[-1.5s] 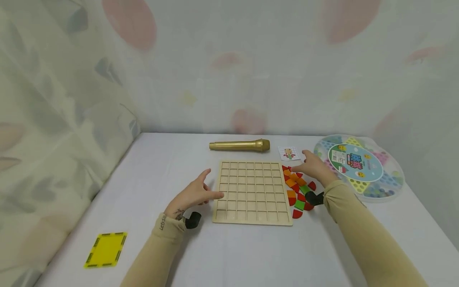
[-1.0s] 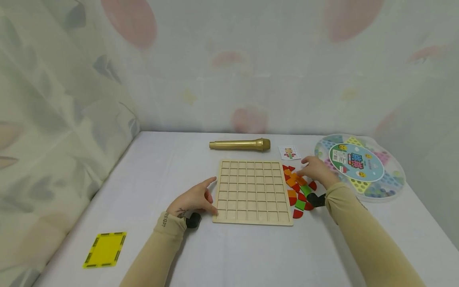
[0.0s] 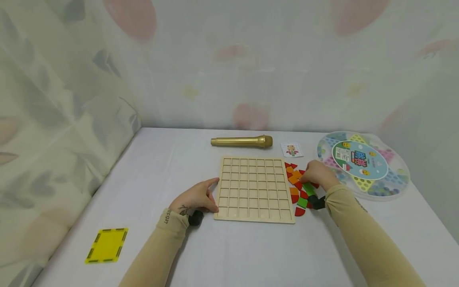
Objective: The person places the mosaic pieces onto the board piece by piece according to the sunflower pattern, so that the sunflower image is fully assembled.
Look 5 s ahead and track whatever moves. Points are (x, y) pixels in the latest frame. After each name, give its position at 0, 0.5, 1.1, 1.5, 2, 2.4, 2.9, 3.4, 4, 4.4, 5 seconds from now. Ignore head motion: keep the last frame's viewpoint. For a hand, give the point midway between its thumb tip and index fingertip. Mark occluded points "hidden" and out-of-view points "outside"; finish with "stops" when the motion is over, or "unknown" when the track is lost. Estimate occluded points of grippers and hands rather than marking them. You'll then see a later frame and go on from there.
orange square mosaic piece: (302, 180) (275, 165) (252, 169) stops
red triangle mosaic piece: (293, 166) (293, 166) (293, 166) (293, 166) (293, 166) (293, 166) (293, 166) (286, 158) (250, 162) (243, 168) (243, 169)
right hand: (299, 180) (271, 164) (248, 168) (249, 169) (286, 163) (291, 166) (291, 167) (282, 159) (244, 162) (239, 170) (238, 170)

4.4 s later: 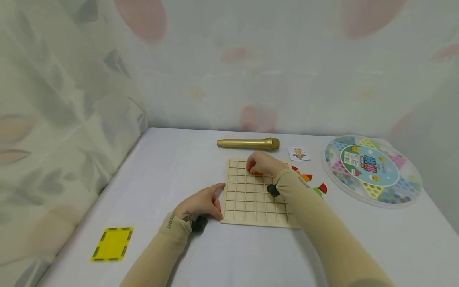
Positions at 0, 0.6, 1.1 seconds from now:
right hand: (245, 172) (244, 172) (256, 153)

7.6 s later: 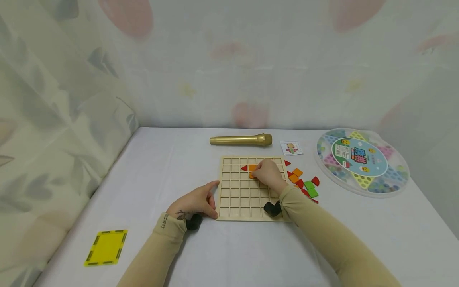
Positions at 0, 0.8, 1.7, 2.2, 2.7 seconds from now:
orange square mosaic piece: hidden hidden (297, 172) (300, 173) (273, 161)
right hand: (249, 176) (265, 161) (294, 170) (296, 174) (275, 162)

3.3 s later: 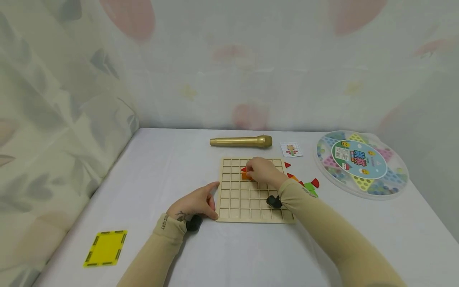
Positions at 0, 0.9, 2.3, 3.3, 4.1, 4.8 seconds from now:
orange square mosaic piece: hidden (294, 180) (293, 180) (265, 175) stops

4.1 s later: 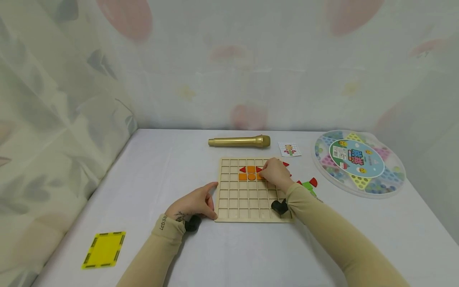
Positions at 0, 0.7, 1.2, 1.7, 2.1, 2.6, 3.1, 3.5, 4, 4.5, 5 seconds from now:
orange square mosaic piece: (293, 190) (293, 190) (293, 190) (293, 189) (294, 186) (272, 170) (255, 184) (252, 184) stops
right hand: (257, 176) (282, 166) (288, 191) (289, 193) (291, 188) (267, 170) (251, 182) (248, 184) (248, 185) (251, 176) (283, 164)

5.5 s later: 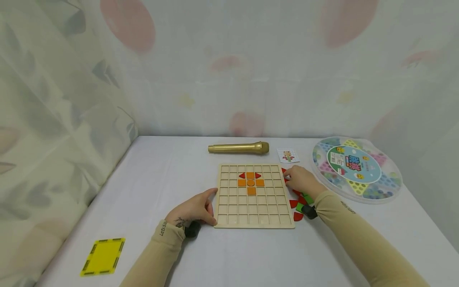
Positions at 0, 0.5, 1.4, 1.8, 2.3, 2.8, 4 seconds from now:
red triangle mosaic piece: (287, 181) (286, 181) (267, 183) (260, 189) stops
right hand: (281, 181) (281, 181) (263, 183) (257, 190) (256, 190) (257, 187) (308, 188)

